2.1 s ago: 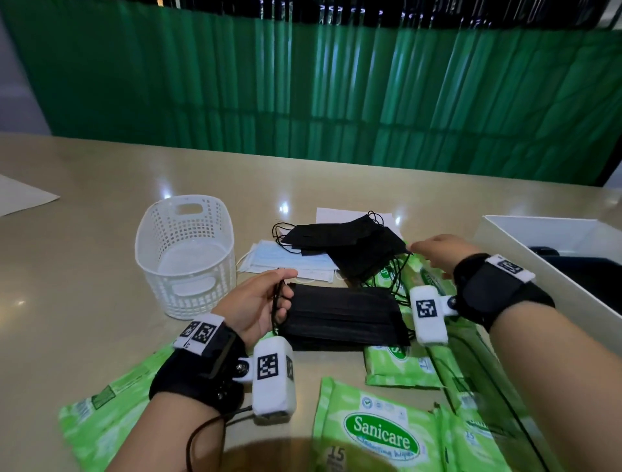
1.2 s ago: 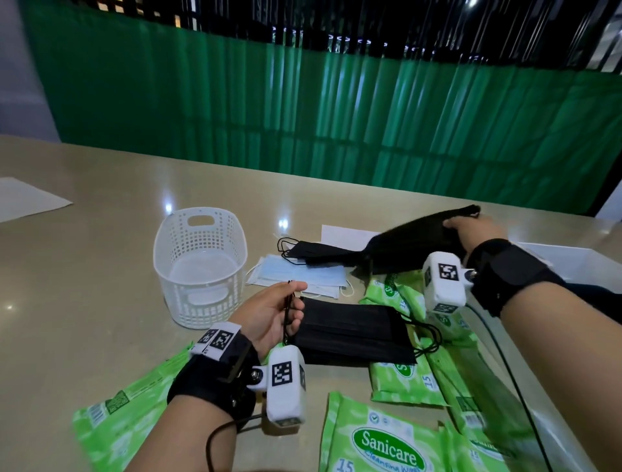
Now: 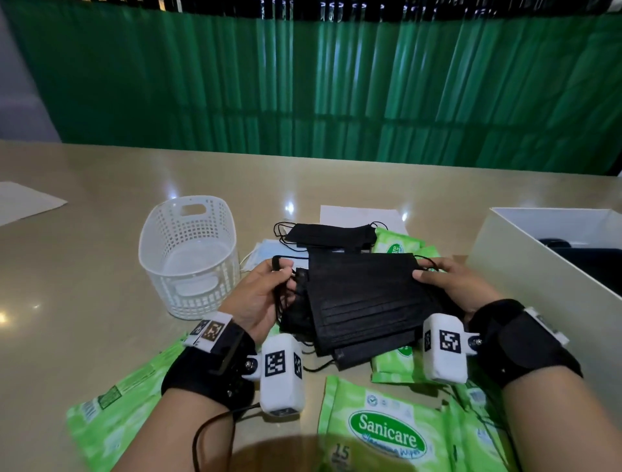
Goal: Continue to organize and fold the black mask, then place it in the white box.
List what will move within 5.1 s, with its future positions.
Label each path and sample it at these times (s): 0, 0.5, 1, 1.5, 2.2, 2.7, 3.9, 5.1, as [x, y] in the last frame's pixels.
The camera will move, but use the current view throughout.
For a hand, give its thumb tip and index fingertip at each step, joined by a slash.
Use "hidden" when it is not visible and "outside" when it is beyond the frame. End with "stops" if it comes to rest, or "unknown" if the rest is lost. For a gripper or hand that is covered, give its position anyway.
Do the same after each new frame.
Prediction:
stack of black face masks: [358, 343] [363, 354] [356, 355] [351, 357] [354, 322] [347, 307] [387, 202] outside
black face masks: [367, 297] [360, 311] [357, 313] [357, 321] [370, 279] [347, 304] [394, 203] outside
left hand: [289, 269]/[290, 264] [294, 276]/[298, 270] [294, 277]/[299, 270] [292, 277]/[297, 268] [305, 276]/[297, 282] [294, 261]/[295, 268] [295, 16]/[336, 7] [621, 204]/outside
right hand: [410, 274]/[410, 264] [389, 295]/[386, 282] [382, 320]/[380, 292] [392, 313]/[397, 310] [406, 275]/[410, 266] [386, 281]/[386, 263] [534, 243]/[501, 199] outside

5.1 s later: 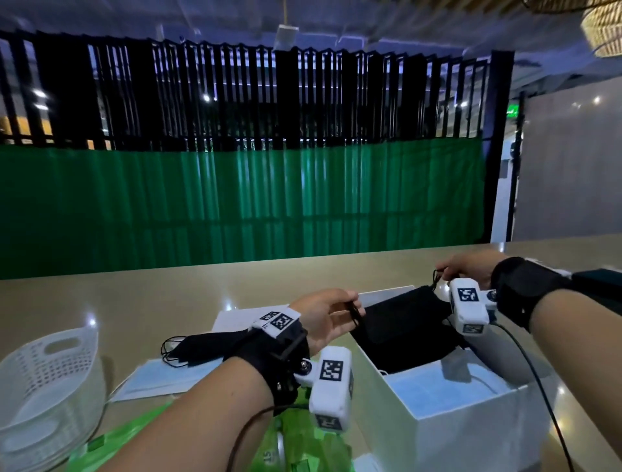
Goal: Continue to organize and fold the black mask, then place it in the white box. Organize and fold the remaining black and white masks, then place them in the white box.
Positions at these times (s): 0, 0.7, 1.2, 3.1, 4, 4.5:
stack of black face masks: [403, 319] [402, 341] stops
black face masks: [403, 319] [404, 343] stops
small bunch of black face masks: [209, 347] [209, 347] [209, 347] [207, 334] [51, 338] outside
bunch of light blue face masks: [165, 378] [165, 378] [165, 378] [165, 378] [165, 378] [128, 389]
white face mask: hidden hidden hidden hidden [165, 360] [189, 365]
left hand: [353, 296]/[359, 299] [306, 290]/[316, 294] [145, 367]/[142, 370] [183, 336]/[185, 333] [65, 326]/[58, 323] outside
right hand: [453, 280]/[442, 278] [427, 265]/[417, 271] [279, 272]/[280, 275] [253, 379]/[255, 343] [180, 409]/[185, 372] [188, 423]/[196, 414]

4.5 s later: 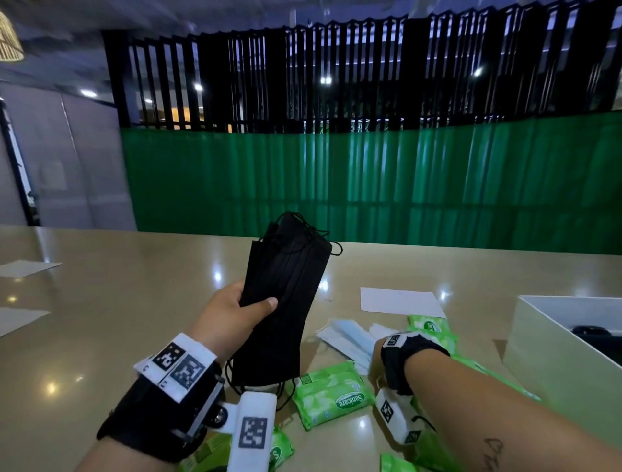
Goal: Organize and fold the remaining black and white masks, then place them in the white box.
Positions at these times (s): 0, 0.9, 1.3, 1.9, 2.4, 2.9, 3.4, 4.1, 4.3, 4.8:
small bunch of black face masks: [280, 302] [358, 321] [410, 354] [465, 429] [481, 447] [479, 431] [417, 347] [433, 325] [429, 298] [465, 279]
bunch of light blue face masks: [350, 343] [404, 446] stops
white face mask: [382, 333] [430, 406] [457, 423] stops
left hand: [277, 295]/[273, 289] [355, 314]/[356, 302] [401, 354]/[405, 339] [456, 368]/[461, 349] [512, 401]/[474, 338] [465, 296]/[448, 296] [439, 225]/[435, 242] [395, 159]/[401, 179] [355, 155]/[367, 170] [345, 236]/[335, 228]
right hand: [381, 385]/[381, 379] [503, 471]/[499, 462] [457, 380]/[455, 359] [465, 372]/[468, 348] [449, 347]/[469, 345] [460, 318]/[475, 313] [429, 400]/[412, 366] [439, 407]/[434, 407] [480, 373]/[478, 365] [608, 289]/outside

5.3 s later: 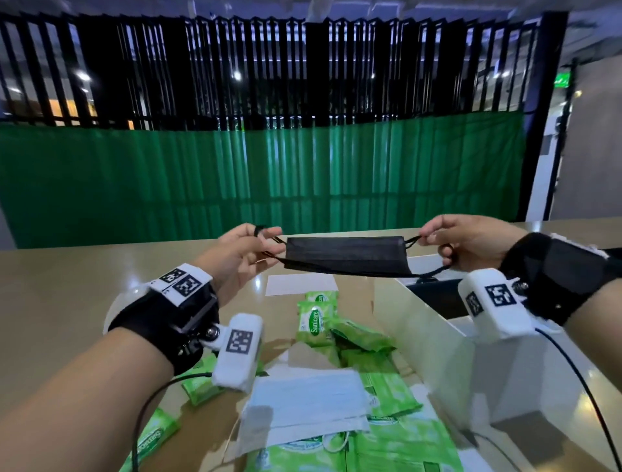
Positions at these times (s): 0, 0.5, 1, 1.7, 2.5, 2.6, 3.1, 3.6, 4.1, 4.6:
small bunch of black face masks: [346, 256] [450, 264] [456, 298] stops
bunch of light blue face masks: [306, 404] [306, 404] [306, 404] [306, 404] [314, 402] [315, 398] [311, 352] [304, 292] [311, 304] [244, 299]
white face mask: [301, 358] [301, 358] [301, 358] [301, 358] [298, 363] [296, 360] [241, 359] [280, 407] stops
left hand: [269, 245]/[257, 239] [399, 250]/[393, 256] [425, 278]/[418, 277] [281, 322]/[276, 328] [274, 398]/[257, 389] [265, 393]/[258, 379] [260, 320]/[274, 296] [284, 303]/[278, 285] [286, 315]/[292, 305] [224, 300]/[231, 297]
right hand: [428, 243]/[425, 235] [510, 224]/[498, 223] [499, 258]/[500, 260] [375, 277]/[373, 278] [344, 395]/[343, 364] [346, 390]/[345, 366] [309, 375]/[308, 355] [293, 326]/[294, 312] [285, 333]/[284, 316] [313, 416]/[298, 377]

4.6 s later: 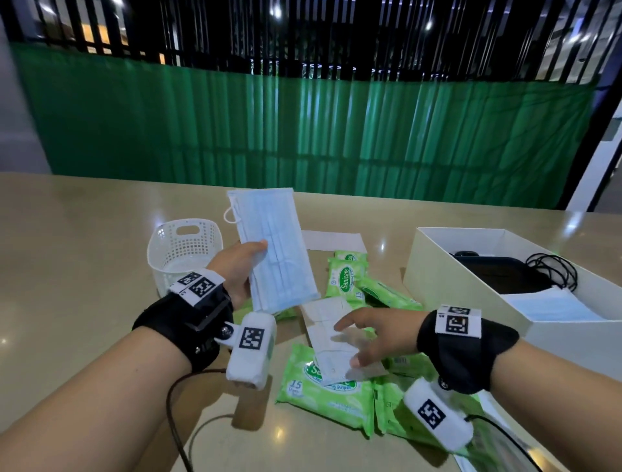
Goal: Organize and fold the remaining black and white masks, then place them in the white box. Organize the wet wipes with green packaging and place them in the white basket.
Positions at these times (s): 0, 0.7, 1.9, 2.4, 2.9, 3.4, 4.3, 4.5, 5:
bunch of light blue face masks: [274, 249] [277, 270] [341, 315] [364, 292] [520, 232] [551, 287] [537, 303] stops
white face mask: [337, 339] [340, 336] [355, 320] [402, 295] [566, 235] [585, 291] hidden hidden hidden
white plastic basket: [184, 253] [184, 253] [184, 253] [184, 253] [184, 253] [184, 253] [184, 253] [184, 253] [195, 266]
left hand: [268, 243]/[274, 241] [273, 260]/[279, 264] [352, 339]/[349, 311] [362, 299]/[365, 296] [453, 239]/[453, 227] [493, 297]/[497, 283] [388, 283]/[389, 278] [336, 300]/[337, 300] [210, 269]/[207, 242]
right hand: [348, 364]/[332, 327] [360, 337]/[351, 341] [344, 284]/[359, 240] [381, 244]/[391, 246] [592, 197]/[587, 201] outside [605, 265]/[603, 264] [549, 222]/[545, 224] [349, 330]/[352, 310]

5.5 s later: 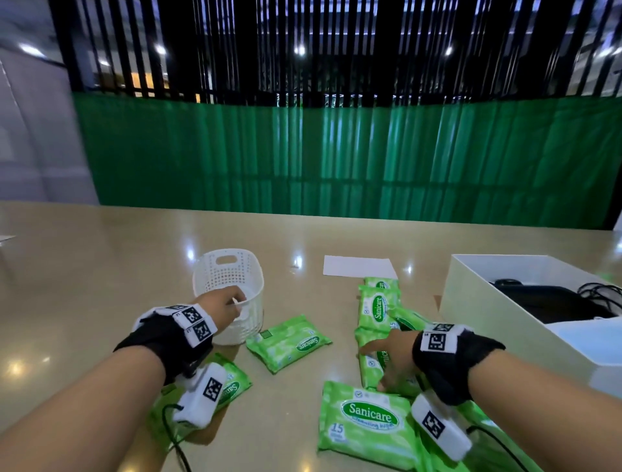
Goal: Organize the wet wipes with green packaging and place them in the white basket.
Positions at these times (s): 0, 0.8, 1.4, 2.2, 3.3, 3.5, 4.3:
white plastic basket: [230, 292] [265, 310] [264, 308] [275, 323] stops
green wet wipes pack: [288, 343] [288, 343] [296, 360] [311, 244] [241, 327] stops
green wet wipes pack: [204, 394] [204, 394] [204, 394] [204, 394] [204, 394] [194, 401] [161, 329]
left hand: [236, 308]/[240, 304] [265, 320]/[245, 328] [266, 320]/[244, 330] [265, 334]/[254, 303] [213, 370]/[202, 339] [217, 424]/[217, 366] [184, 332]/[172, 277]
right hand: [376, 388]/[358, 347] [329, 352]/[332, 317] [299, 369]/[325, 346] [327, 232]/[329, 230] [251, 322]/[262, 329] [261, 357]/[265, 336] [261, 340]/[256, 320]

